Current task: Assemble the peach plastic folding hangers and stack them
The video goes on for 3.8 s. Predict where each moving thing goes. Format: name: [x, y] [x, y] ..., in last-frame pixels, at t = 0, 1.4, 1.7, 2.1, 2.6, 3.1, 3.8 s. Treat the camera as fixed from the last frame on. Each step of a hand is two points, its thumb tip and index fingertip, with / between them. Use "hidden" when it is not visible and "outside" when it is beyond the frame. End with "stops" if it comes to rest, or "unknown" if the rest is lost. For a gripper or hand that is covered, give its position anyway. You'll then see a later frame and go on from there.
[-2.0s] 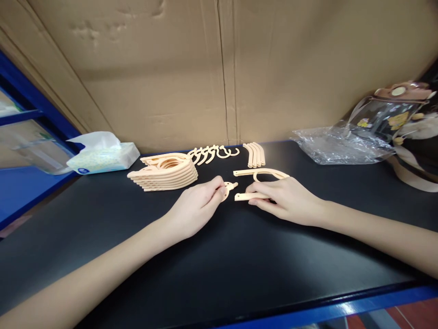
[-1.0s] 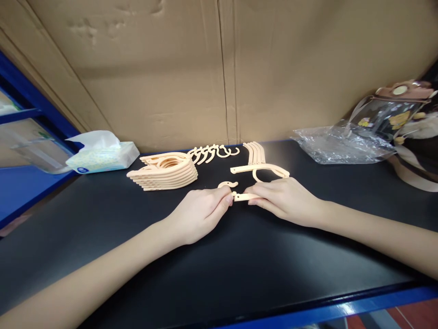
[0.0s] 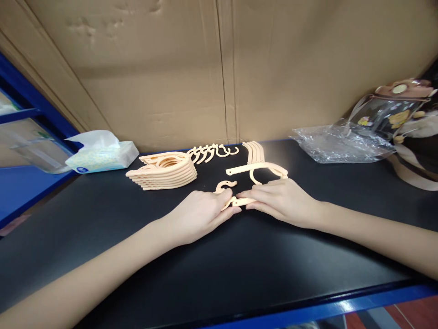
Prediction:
peach folding hanger body: [260, 178] [261, 184] [261, 184] [260, 185] [259, 186] [259, 185] [254, 187]
left hand: [238, 208]/[223, 212] [235, 208]/[222, 209] [233, 209]/[223, 211] [233, 209]/[223, 213] [235, 218]/[223, 215] [234, 217]/[224, 217] [236, 209]/[225, 213]

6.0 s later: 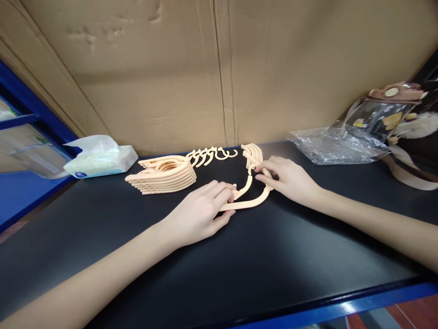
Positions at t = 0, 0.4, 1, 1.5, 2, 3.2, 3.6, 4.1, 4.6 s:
peach folding hanger body: [257, 189] [254, 188] [247, 195] [246, 196] [222, 196] [218, 199] stops
peach curved hanger link: [242, 190] [231, 188] [230, 195] [226, 184] [238, 180] [257, 200] [261, 197] [274, 203] [275, 197]
left hand: [232, 209]/[233, 207] [230, 210]/[238, 208] [230, 199]/[228, 193] [227, 194]/[227, 182] [220, 189]/[220, 178] [212, 188]/[219, 190] [211, 188]/[219, 188] [209, 190]/[220, 187] [217, 190]/[220, 188]
right hand: [259, 176]/[257, 175] [259, 177]/[254, 177] [255, 194]/[245, 193] [253, 201]/[244, 194] [248, 219]/[229, 191] [264, 188]/[254, 191] [268, 183]/[262, 194] [264, 185]/[269, 188] [267, 191]/[269, 193]

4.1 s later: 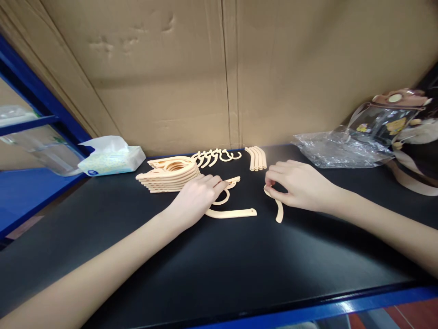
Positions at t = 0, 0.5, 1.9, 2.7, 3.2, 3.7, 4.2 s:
peach folding hanger body: [223, 199] [225, 199] [235, 192] [235, 191] [237, 192] [238, 193] [238, 196]
peach curved hanger link: [277, 203] [278, 197] [261, 193] [263, 193] [263, 195] [261, 197] hidden
left hand: [215, 189]/[225, 187] [222, 190]/[225, 188] [242, 203]/[237, 207] [240, 204]/[242, 208] [242, 206]/[243, 211] [242, 208]/[245, 212] [242, 208]/[245, 213]
right hand: [268, 186]/[273, 189] [271, 192]/[272, 194] [265, 197]/[269, 204] [254, 199]/[266, 205] [255, 199]/[266, 208] [258, 202]/[266, 203] [258, 203]/[268, 203]

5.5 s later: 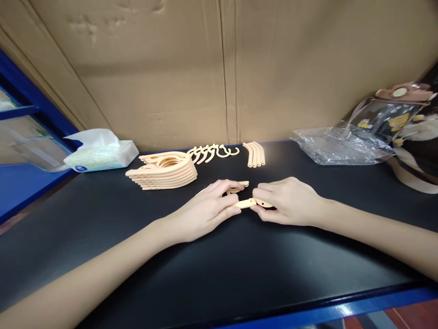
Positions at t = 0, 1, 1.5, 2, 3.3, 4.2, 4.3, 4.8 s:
peach folding hanger body: [235, 196] [223, 201] [223, 202] [225, 203] [234, 198] [241, 203] [241, 202] [240, 194]
peach curved hanger link: [263, 203] [245, 195] [243, 204] [241, 212] [244, 203] [224, 206] [224, 206] [225, 199]
left hand: [240, 211]/[243, 214] [222, 196]/[233, 189] [227, 194]/[236, 188] [225, 195]/[236, 187] [222, 191]/[236, 185] [239, 223]/[241, 182] [240, 222]/[241, 181] [240, 218]/[239, 175]
right hand: [255, 204]/[265, 206] [262, 212]/[255, 220] [254, 224]/[258, 218] [265, 228]/[261, 227] [266, 194]/[260, 200] [252, 196]/[247, 189] [252, 193]/[254, 189] [253, 189]/[251, 198]

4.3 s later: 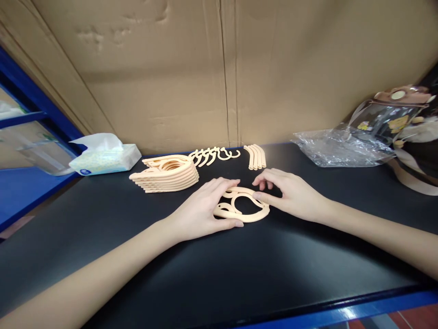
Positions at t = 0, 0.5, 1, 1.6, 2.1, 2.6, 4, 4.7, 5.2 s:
peach folding hanger body: [243, 205] [242, 196] [242, 197] [194, 149] [162, 158] [166, 161] stops
left hand: [242, 224]/[242, 184] [242, 220]/[241, 178] [240, 219]/[244, 179] [200, 167]/[194, 132] [163, 164]/[162, 145] [169, 171]/[165, 148] unknown
right hand: [253, 195]/[256, 191] [255, 192]/[253, 200] [253, 194]/[252, 201] [256, 213]/[241, 191] [256, 219]/[241, 193] stops

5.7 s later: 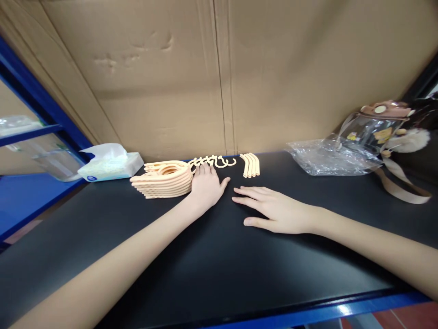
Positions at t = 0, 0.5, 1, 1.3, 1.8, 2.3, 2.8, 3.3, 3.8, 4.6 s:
pair of peach curved hanger links: [207, 162] [207, 162] [209, 167] [215, 180] [214, 203] [217, 194] stops
left hand: [226, 178]/[211, 167] [227, 179]/[211, 168] [231, 185]/[215, 182] [229, 203]/[220, 200] [208, 204]/[206, 208] [213, 205]/[220, 199] [205, 200]/[214, 198] [206, 205]/[219, 202] [210, 208]/[220, 201] [212, 211]/[219, 199]

